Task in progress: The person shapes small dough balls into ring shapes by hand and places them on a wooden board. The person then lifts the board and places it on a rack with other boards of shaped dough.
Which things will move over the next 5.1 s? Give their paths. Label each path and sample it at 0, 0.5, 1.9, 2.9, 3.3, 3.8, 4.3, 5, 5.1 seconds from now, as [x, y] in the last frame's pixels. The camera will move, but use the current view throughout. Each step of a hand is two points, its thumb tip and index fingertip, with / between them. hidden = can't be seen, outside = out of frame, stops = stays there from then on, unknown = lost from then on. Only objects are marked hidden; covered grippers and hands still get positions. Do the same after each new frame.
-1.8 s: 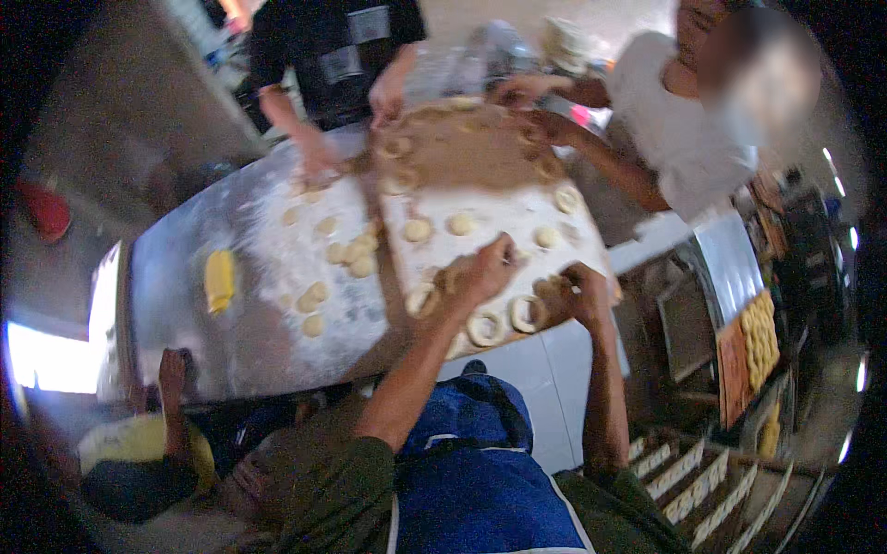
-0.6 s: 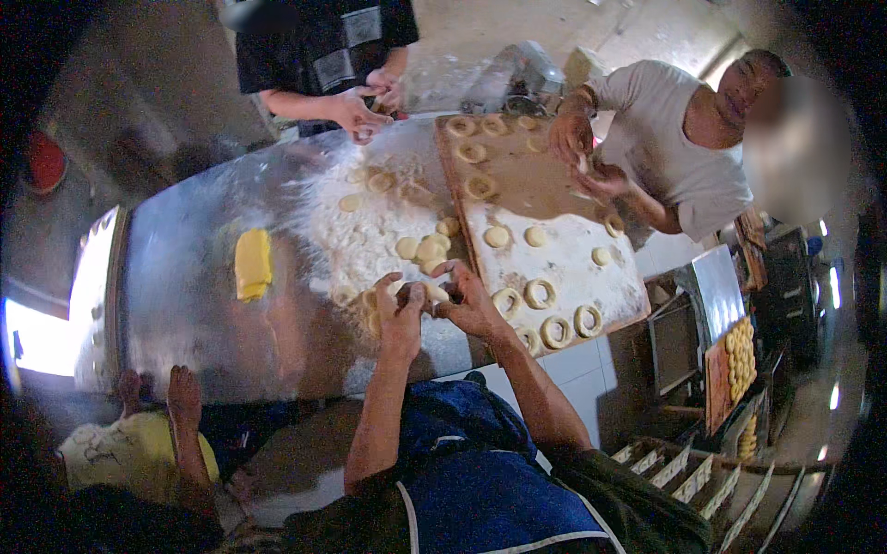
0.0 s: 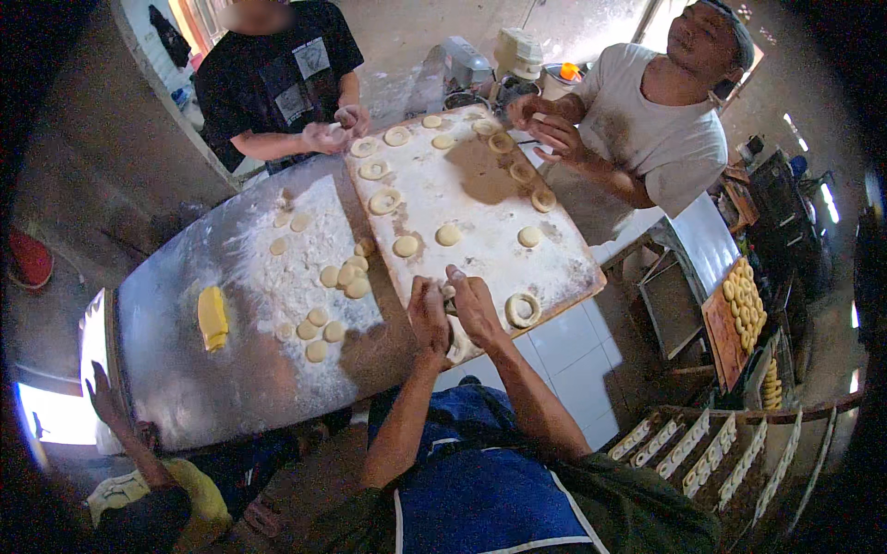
dough piece: [449, 292] [516, 298] hidden [560, 294] stops
dough piece: [529, 237] [529, 237] [513, 249] [354, 324] [368, 327] [430, 306] [488, 287] [585, 276] [589, 273]
left hand: [433, 285]/[432, 292] [506, 280]/[501, 294] [408, 349]/[399, 342] [349, 327]/[353, 324] [360, 324]/[358, 310] [417, 304]/[408, 295] [467, 271]/[478, 280] [582, 269]/[570, 263] [574, 258]/[563, 253]
right hand: [459, 266]/[453, 303] [529, 276]/[517, 304] [494, 261]/[500, 252] [363, 330]/[369, 318] [370, 338]/[365, 304] [435, 276]/[428, 298] [502, 257]/[487, 294] [598, 275]/[591, 268] [590, 281]/[593, 270]

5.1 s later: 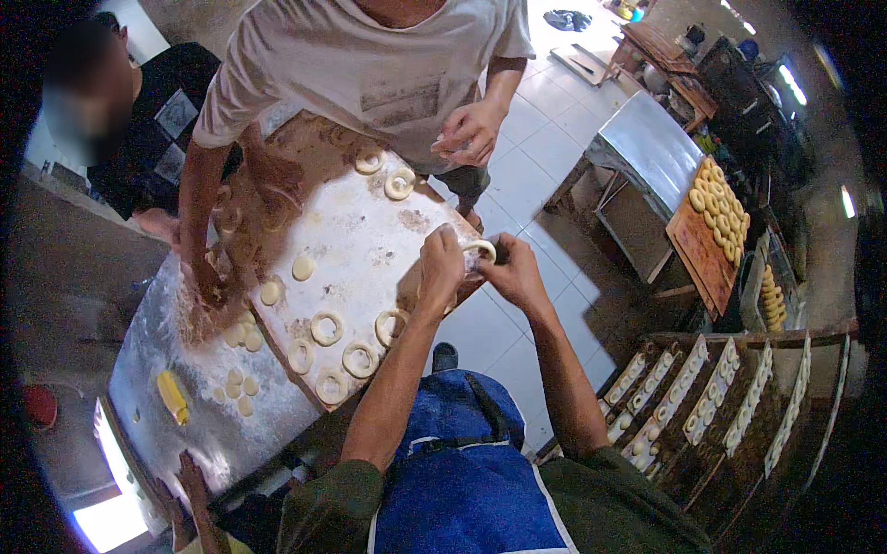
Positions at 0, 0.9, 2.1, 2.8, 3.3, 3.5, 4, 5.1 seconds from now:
dough piece: hidden [253, 383] [248, 378] [308, 330] [359, 293] stops
dough piece: [302, 267] [302, 267] [302, 267] [302, 267] [302, 267] [302, 267] [289, 288] [247, 392]
left hand: [454, 240]/[445, 234] [256, 384]/[245, 384] [245, 371]/[246, 368] [292, 318]/[302, 318] [340, 293]/[326, 280] [327, 289]/[321, 283] [265, 407]/[262, 403] [245, 403]/[236, 389]
right hand: [476, 267]/[482, 248] [309, 397]/[299, 380] [250, 354]/[268, 370] [310, 301]/[329, 328] [364, 297]/[369, 291] [376, 283]/[375, 256] [288, 308]/[291, 294] [247, 362]/[260, 374]

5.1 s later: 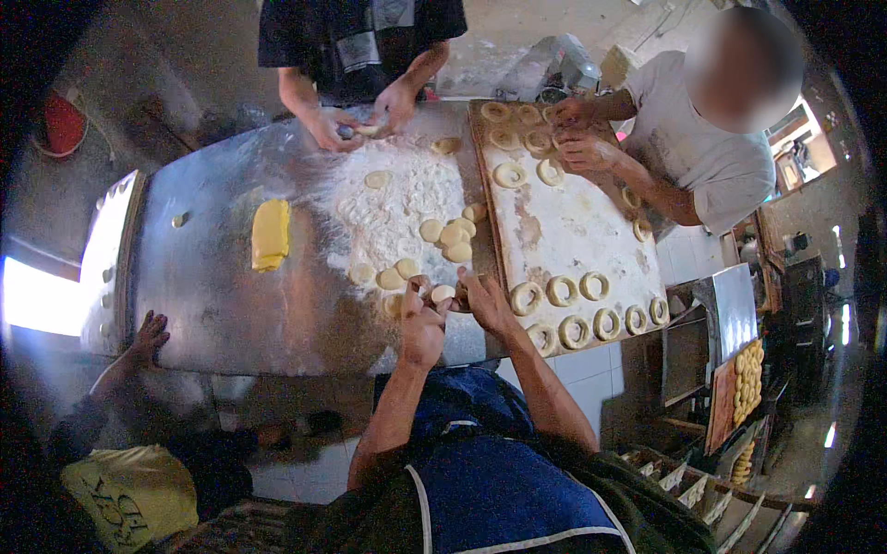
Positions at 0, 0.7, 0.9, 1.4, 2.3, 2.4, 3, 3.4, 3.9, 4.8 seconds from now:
dough piece: [442, 295] [581, 290] [590, 289] [632, 294] [627, 284] stops
dough piece: hidden hidden hidden hidden [447, 267] [449, 271] [415, 293] [429, 299] [493, 285] [534, 278]
left hand: [441, 305]/[434, 284] [570, 266]/[565, 285] [587, 265]/[580, 281] [628, 268]/[618, 280] [451, 274]/[423, 252] [452, 278]/[425, 253] [410, 293]/[410, 282] [428, 303]/[423, 280] [476, 263]/[484, 281] [511, 264]/[503, 251]
right hand: [466, 268]/[457, 286] [586, 271]/[572, 290] [602, 277]/[582, 289] [654, 282]/[633, 295] [491, 302]/[492, 282] [479, 297]/[481, 279] [413, 299]/[422, 271] [440, 277]/[435, 269] [519, 259]/[493, 290] [551, 252]/[532, 278]

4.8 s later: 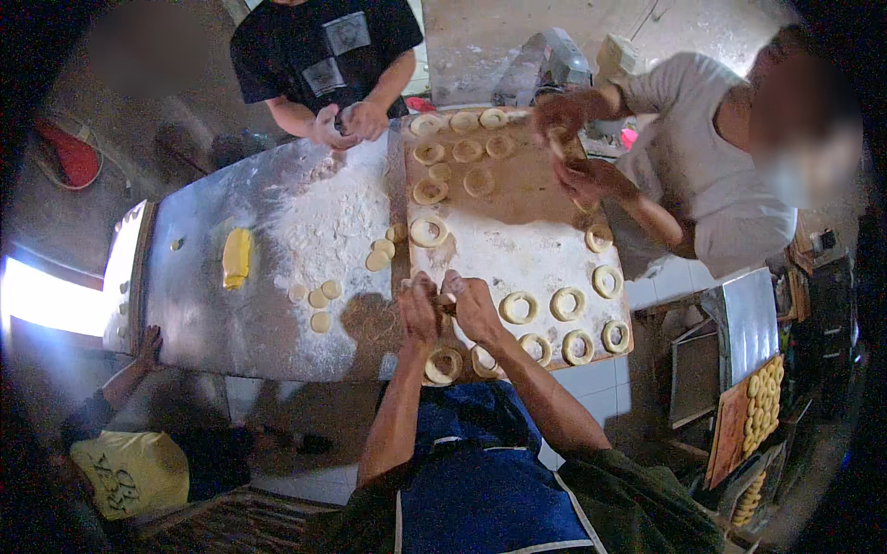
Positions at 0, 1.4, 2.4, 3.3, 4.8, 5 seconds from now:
dough piece: [443, 299] [429, 271] stops
dough piece: hidden [327, 304] [399, 304] [481, 300] [476, 264] [476, 264]
left hand: [419, 285]/[422, 270] [322, 306]/[328, 300] [388, 287]/[397, 288] [466, 282]/[462, 272] [330, 301]/[331, 292] [323, 305]/[326, 298]
right hand: [444, 273]/[438, 300] [330, 308]/[338, 284] [403, 280]/[399, 301] [477, 284]/[483, 312] [339, 302]/[344, 288] [332, 309]/[341, 288]

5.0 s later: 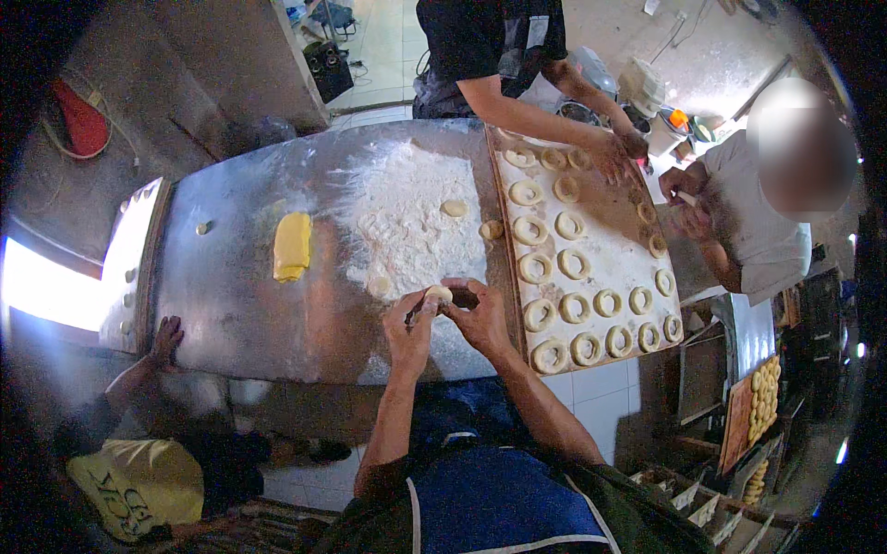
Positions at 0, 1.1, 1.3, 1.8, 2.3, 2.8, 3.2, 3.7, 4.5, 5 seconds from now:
dough piece: [438, 296] [523, 292] [550, 290] [595, 284] [603, 263] stops
dough piece: hidden [412, 317] [412, 317] [412, 317] [412, 317] [412, 317] [445, 316] [453, 329] [574, 289] [620, 277]
left hand: [432, 298]/[429, 292] [509, 274]/[516, 286] [532, 266]/[536, 278] [585, 263]/[583, 277] [593, 249]/[585, 241] [486, 339]/[481, 330] [442, 323]/[429, 305] [445, 324]/[445, 317] [560, 281]/[554, 284] [590, 253]/[590, 258]
right hand: [438, 303]/[445, 282] [527, 275]/[521, 300] [563, 266]/[546, 295] [607, 265]/[591, 292] [615, 274]/[617, 258] [611, 321]/[612, 304] [467, 334]/[466, 314] [456, 340]/[455, 307] [580, 270]/[562, 303] [627, 258]/[606, 287]

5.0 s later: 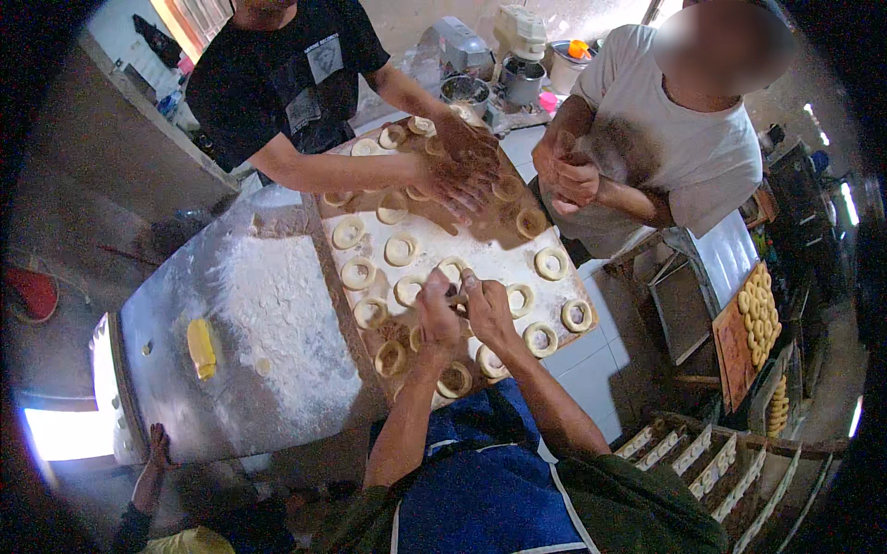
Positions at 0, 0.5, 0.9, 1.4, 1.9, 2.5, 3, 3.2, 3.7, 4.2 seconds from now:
dough piece: [459, 295] [507, 250] [500, 271] stops
dough piece: [263, 366] [263, 366] [263, 366] [313, 363] [320, 390] [348, 353] [415, 302] [439, 296] [452, 286] [449, 262]
left hand: [421, 276]/[429, 278] [480, 223]/[484, 234] [310, 347]/[295, 339] [300, 375]/[296, 366] [303, 398]/[307, 389] [307, 354]/[321, 356] [388, 285]/[405, 292] [421, 269]/[426, 289] [427, 266]/[429, 276] [439, 245]/[430, 244]
right hand: [465, 268]/[458, 306] [503, 257]/[506, 255] [502, 327]/[507, 300] [311, 379]/[311, 362] [312, 410]/[296, 375] [340, 339]/[350, 358] [413, 286]/[425, 317] [442, 263]/[448, 297] [454, 259]/[456, 286] [503, 281]/[515, 250]

